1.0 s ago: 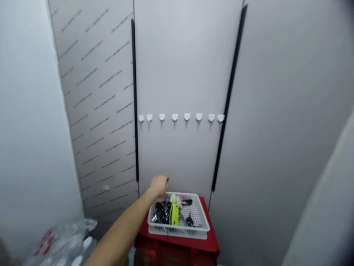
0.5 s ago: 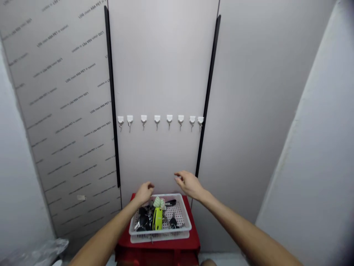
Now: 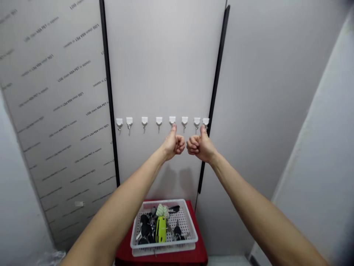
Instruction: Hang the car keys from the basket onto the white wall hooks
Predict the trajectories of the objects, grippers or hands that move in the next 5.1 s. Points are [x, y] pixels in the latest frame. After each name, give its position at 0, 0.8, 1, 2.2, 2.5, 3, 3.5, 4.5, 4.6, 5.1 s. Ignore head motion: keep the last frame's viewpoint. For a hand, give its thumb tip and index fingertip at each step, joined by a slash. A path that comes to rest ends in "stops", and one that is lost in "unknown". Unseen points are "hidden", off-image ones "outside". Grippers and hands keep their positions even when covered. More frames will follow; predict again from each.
black strap keychain with neon tag and charms: [161, 222] [161, 222] [162, 223] [169, 206] [174, 205] [193, 185] [204, 157] stops
left hand: [171, 125]/[179, 145] [169, 158]/[169, 175] [160, 205]/[159, 207] [173, 197]/[170, 192] [180, 200]/[178, 189] [195, 174]/[192, 168] [206, 147]/[203, 144] [168, 219]/[166, 214] [168, 223]/[166, 217] [161, 217]/[161, 214]
right hand: [206, 126]/[200, 146] [176, 158]/[178, 174] [163, 203]/[167, 208] [174, 194]/[173, 191] [177, 189]/[175, 189] [199, 157]/[196, 155] [208, 132]/[210, 128] [170, 221]/[169, 216] [169, 224]/[168, 216] [174, 216]/[170, 212]

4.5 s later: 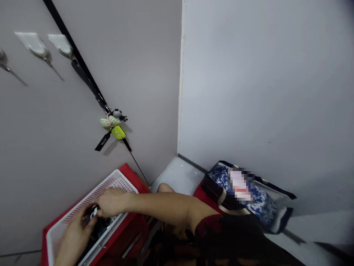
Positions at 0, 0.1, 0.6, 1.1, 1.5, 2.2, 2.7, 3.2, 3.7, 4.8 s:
keys with silver carabiner: hidden hidden hidden hidden hidden hidden [89, 228] [83, 218] [72, 224] [55, 97]
left hand: [95, 213]/[93, 208] [98, 215]/[97, 208] [89, 216]/[91, 210] [71, 220]/[78, 213] [91, 220]/[87, 206] [82, 235]/[87, 225] [80, 228]/[86, 219] [81, 228]/[84, 216] [61, 219]/[64, 222] [56, 141]/[55, 126]
right hand: [97, 214]/[97, 207] [98, 216]/[97, 207] [105, 199]/[99, 199] [95, 200]/[94, 197] [86, 209]/[88, 204] [100, 196]/[98, 194] [100, 225]/[88, 224] [90, 208]/[92, 212] [80, 214]/[76, 211] [41, 75]/[47, 70]

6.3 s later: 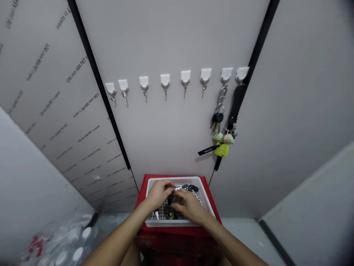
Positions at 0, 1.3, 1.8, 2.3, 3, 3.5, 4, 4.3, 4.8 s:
black car keys with red button: [171, 198] [192, 153] [204, 95] [202, 104] stops
black keys on large ring: [194, 216] [194, 216] [194, 216] [194, 216] [186, 213] [176, 193] [182, 132] [181, 94] [183, 106]
left hand: [171, 190]/[175, 190] [193, 139]/[195, 135] [203, 95]/[209, 85] [179, 159]/[181, 150] [166, 204]/[171, 201] [175, 198]/[178, 185] [184, 135]/[188, 136] [186, 96]/[189, 95] [175, 141]/[174, 135]
right hand: [174, 206]/[172, 201] [197, 145]/[195, 145] [212, 83]/[212, 86] [204, 137]/[202, 130] [191, 214]/[187, 214] [182, 192]/[182, 193] [189, 123]/[188, 122] [191, 83]/[187, 82] [189, 130]/[185, 124]

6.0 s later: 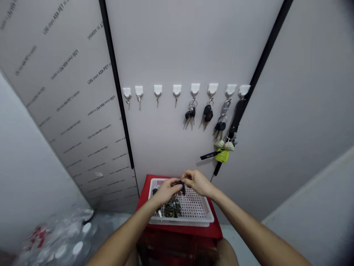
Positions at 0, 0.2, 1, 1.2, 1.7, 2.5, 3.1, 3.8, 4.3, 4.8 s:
bunch of black-headed keys: [181, 185] [178, 176] [177, 110] stops
pair of black car keys: [157, 205] [157, 205] [157, 205] [157, 205] [157, 205] [159, 195] [161, 200] [159, 176] [161, 106] [158, 112]
left hand: [182, 187]/[186, 183] [181, 178]/[183, 173] [181, 106]/[180, 110] [175, 123]/[175, 125] [158, 192]/[162, 188] [156, 189]/[161, 186] [161, 194]/[166, 194] [160, 170]/[162, 170] [155, 95]/[155, 95] [152, 136]/[153, 134]
right hand: [183, 180]/[183, 183] [179, 170]/[180, 171] [182, 99]/[176, 99] [186, 111]/[180, 108] [175, 193]/[170, 192] [164, 196]/[161, 193] [163, 205]/[163, 209] [161, 176]/[158, 170] [158, 108]/[158, 102] [164, 151]/[162, 145]

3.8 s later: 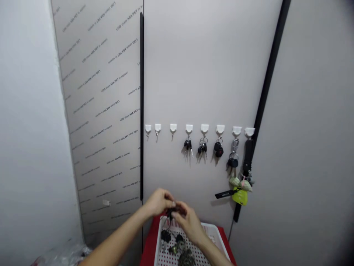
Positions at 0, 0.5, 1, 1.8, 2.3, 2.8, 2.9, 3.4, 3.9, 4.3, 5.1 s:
pair of black car keys: [171, 213] [176, 141] [172, 145] stops
small black key set: [166, 236] [166, 236] [166, 236] [166, 231] [159, 169] [156, 141] [155, 136] [158, 142] stops
key bunch with brass-green ornament: [184, 253] [184, 253] [184, 253] [184, 253] [184, 253] [184, 253] [184, 253] [184, 253] [183, 257] [182, 255] [140, 144]
left hand: [173, 206]/[175, 206] [172, 133]/[172, 133] [166, 167]/[167, 165] [164, 228]/[169, 224] [160, 169]/[162, 174] unknown
right hand: [174, 214]/[171, 206] [174, 144]/[174, 139] [177, 184]/[175, 178] [170, 227]/[168, 229] [163, 167]/[161, 165] [159, 150]/[154, 142] [159, 153]/[155, 147] [177, 210]/[173, 207] [188, 247]/[184, 248] [189, 240]/[183, 237] [146, 149]/[143, 138]

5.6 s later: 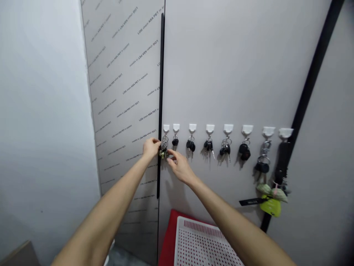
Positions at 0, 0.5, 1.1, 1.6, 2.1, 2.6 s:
pair of black car keys: [190, 146] [190, 146] [190, 146] [191, 145] [192, 135] [196, 130]
small black key set: [175, 143] [175, 143] [175, 143] [174, 140] [171, 123] [172, 111]
left hand: [160, 144]/[160, 144] [194, 170]/[178, 144] [183, 158]/[176, 143] [175, 145]/[174, 146] [171, 127]/[168, 132] [175, 116]/[173, 123]
right hand: [170, 161]/[167, 152] [213, 177]/[220, 150] [208, 164]/[207, 148] [191, 148]/[191, 141] [194, 138]/[189, 131] [200, 135]/[196, 126]

